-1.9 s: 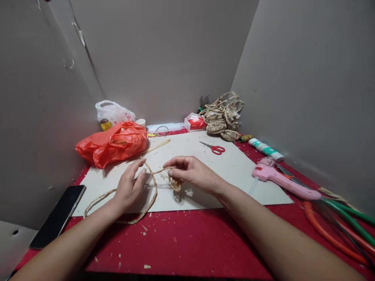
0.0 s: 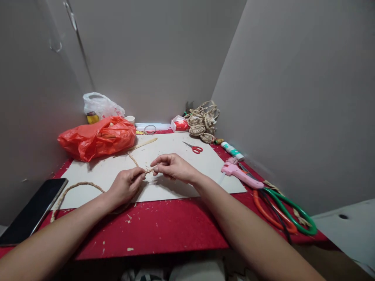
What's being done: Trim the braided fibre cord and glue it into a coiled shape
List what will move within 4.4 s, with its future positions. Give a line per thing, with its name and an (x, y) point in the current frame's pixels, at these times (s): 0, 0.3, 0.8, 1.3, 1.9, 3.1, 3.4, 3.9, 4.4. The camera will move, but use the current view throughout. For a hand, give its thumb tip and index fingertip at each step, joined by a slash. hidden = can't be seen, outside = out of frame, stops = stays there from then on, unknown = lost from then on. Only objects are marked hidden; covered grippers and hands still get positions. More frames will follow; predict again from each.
braided fibre cord: (148, 171) (148, 170) (149, 171) (148, 169) (146, 165) (150, 168) (154, 162) (154, 160) (152, 168)
left hand: (144, 176)/(148, 177) (143, 175)/(148, 173) (143, 178)/(148, 177) (145, 173)/(142, 180) (145, 168)/(144, 176) (151, 172)/(151, 175) (157, 167)/(154, 171) (157, 163)/(155, 169) (155, 162)/(157, 163)
right hand: (154, 169)/(152, 168) (155, 169)/(155, 172) (158, 170)/(153, 171) (159, 165)/(156, 167) (158, 160)/(156, 159) (150, 164)/(151, 169) (156, 154)/(156, 159) (157, 159)/(152, 159) (155, 164)/(151, 166)

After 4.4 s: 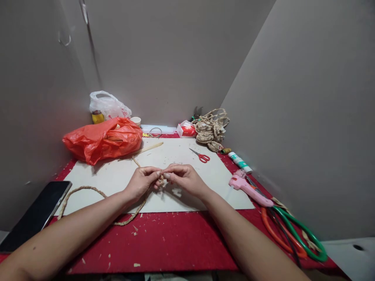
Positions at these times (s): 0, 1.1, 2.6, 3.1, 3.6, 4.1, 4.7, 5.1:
braided fibre cord: (162, 179) (162, 172) (163, 170) (162, 169) (161, 172) stops
pink hot glue gun: (244, 185) (244, 185) (244, 185) (244, 185) (244, 185) (241, 182) (251, 174) (213, 172)
left hand: (165, 173)/(166, 173) (164, 177)/(163, 159) (165, 175)/(166, 173) (163, 173)/(164, 171) (162, 176)/(163, 174) (161, 178)/(164, 177) stops
right hand: (165, 175)/(160, 176) (175, 166)/(167, 165) (174, 161)/(168, 167) (162, 181)/(170, 191) (225, 174)/(220, 167) (243, 188)/(243, 183) (247, 186)/(224, 176) (197, 176)/(199, 177)

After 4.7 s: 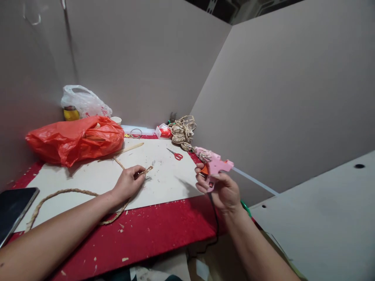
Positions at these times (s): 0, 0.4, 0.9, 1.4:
braided fibre cord: (145, 171) (146, 171) (150, 173) (156, 173)
pink hot glue gun: (213, 165) (187, 165) (163, 160) (166, 158)
right hand: (211, 174)/(195, 168) (177, 170)/(177, 171) (152, 169)/(157, 169) (157, 172)/(159, 172)

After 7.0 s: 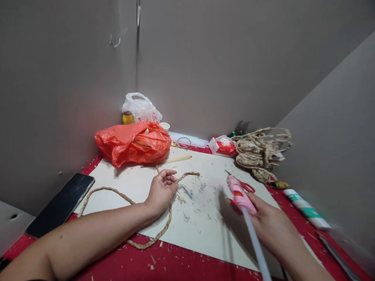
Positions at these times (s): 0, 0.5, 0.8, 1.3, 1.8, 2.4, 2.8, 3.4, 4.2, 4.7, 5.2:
braided fibre cord: (179, 180) (196, 189) (200, 203) (201, 207) (208, 208) (209, 205) (207, 210) (211, 209) (210, 206) (210, 207) (212, 211)
left hand: (178, 186)/(177, 175) (190, 198)/(192, 182) (199, 209)/(201, 192) (206, 211)/(202, 193) (211, 211)/(207, 213) (209, 208)/(207, 211) (207, 214)/(207, 215) (205, 212)/(209, 214) (204, 210)/(206, 216) (204, 212)/(208, 219) (204, 216)/(209, 220)
right hand: (231, 204)/(232, 200) (246, 200)/(243, 199) (223, 194)/(209, 193) (209, 201)/(203, 200) (209, 205)/(208, 205) (211, 206)/(207, 198) (209, 207)/(205, 209) (221, 206)/(217, 210) (216, 210)/(211, 205) (213, 210)/(207, 205) (222, 208)/(209, 194)

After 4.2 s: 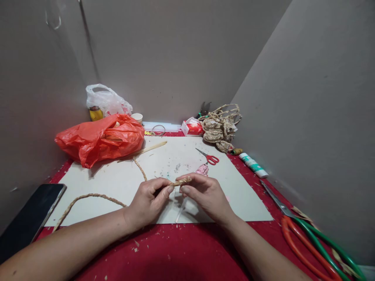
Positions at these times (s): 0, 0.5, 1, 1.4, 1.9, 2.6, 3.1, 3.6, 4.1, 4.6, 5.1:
braided fibre cord: (177, 183) (177, 185) (178, 188) (177, 187) (176, 193) (156, 180) (156, 182) (155, 184) (156, 188) stops
pink hot glue gun: (203, 171) (203, 171) (203, 171) (203, 171) (203, 171) (203, 181) (220, 177) (179, 201) (173, 200) stops
left hand: (172, 189)/(176, 193) (172, 191)/(177, 195) (173, 193)/(178, 196) (175, 193)/(175, 180) (177, 195)/(180, 180) (155, 166)/(156, 163) (156, 165)/(152, 165) (155, 167)/(153, 168) (156, 169)/(151, 171) stops
right hand: (180, 186)/(178, 183) (178, 187)/(176, 183) (184, 183)/(176, 174) (184, 182)/(185, 188) (180, 189)/(175, 187) (206, 185)/(208, 177) (202, 182)/(200, 182) (172, 208)/(180, 214) (170, 205)/(174, 211) (174, 207)/(178, 213) (173, 208)/(180, 216)

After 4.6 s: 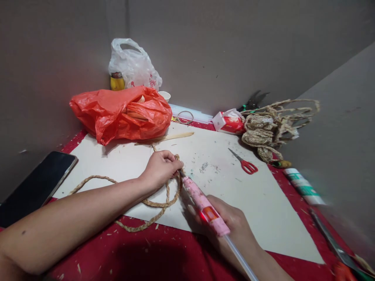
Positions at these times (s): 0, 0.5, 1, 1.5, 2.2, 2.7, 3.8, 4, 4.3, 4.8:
braided fibre cord: (179, 185) (180, 185) (180, 184) (182, 177) (214, 200) (220, 216) (225, 207) (236, 216) (248, 211) (237, 206)
pink hot glue gun: (204, 206) (206, 208) (222, 204) (239, 198) (366, 220) stops
left hand: (184, 164)/(177, 165) (183, 163)/(176, 164) (180, 162)/(175, 163) (181, 155)/(177, 157) (222, 182)/(210, 174) (230, 194)/(219, 186) (231, 188)/(216, 185) (242, 208)/(231, 206) (243, 213)/(234, 214) (237, 208)/(224, 209)

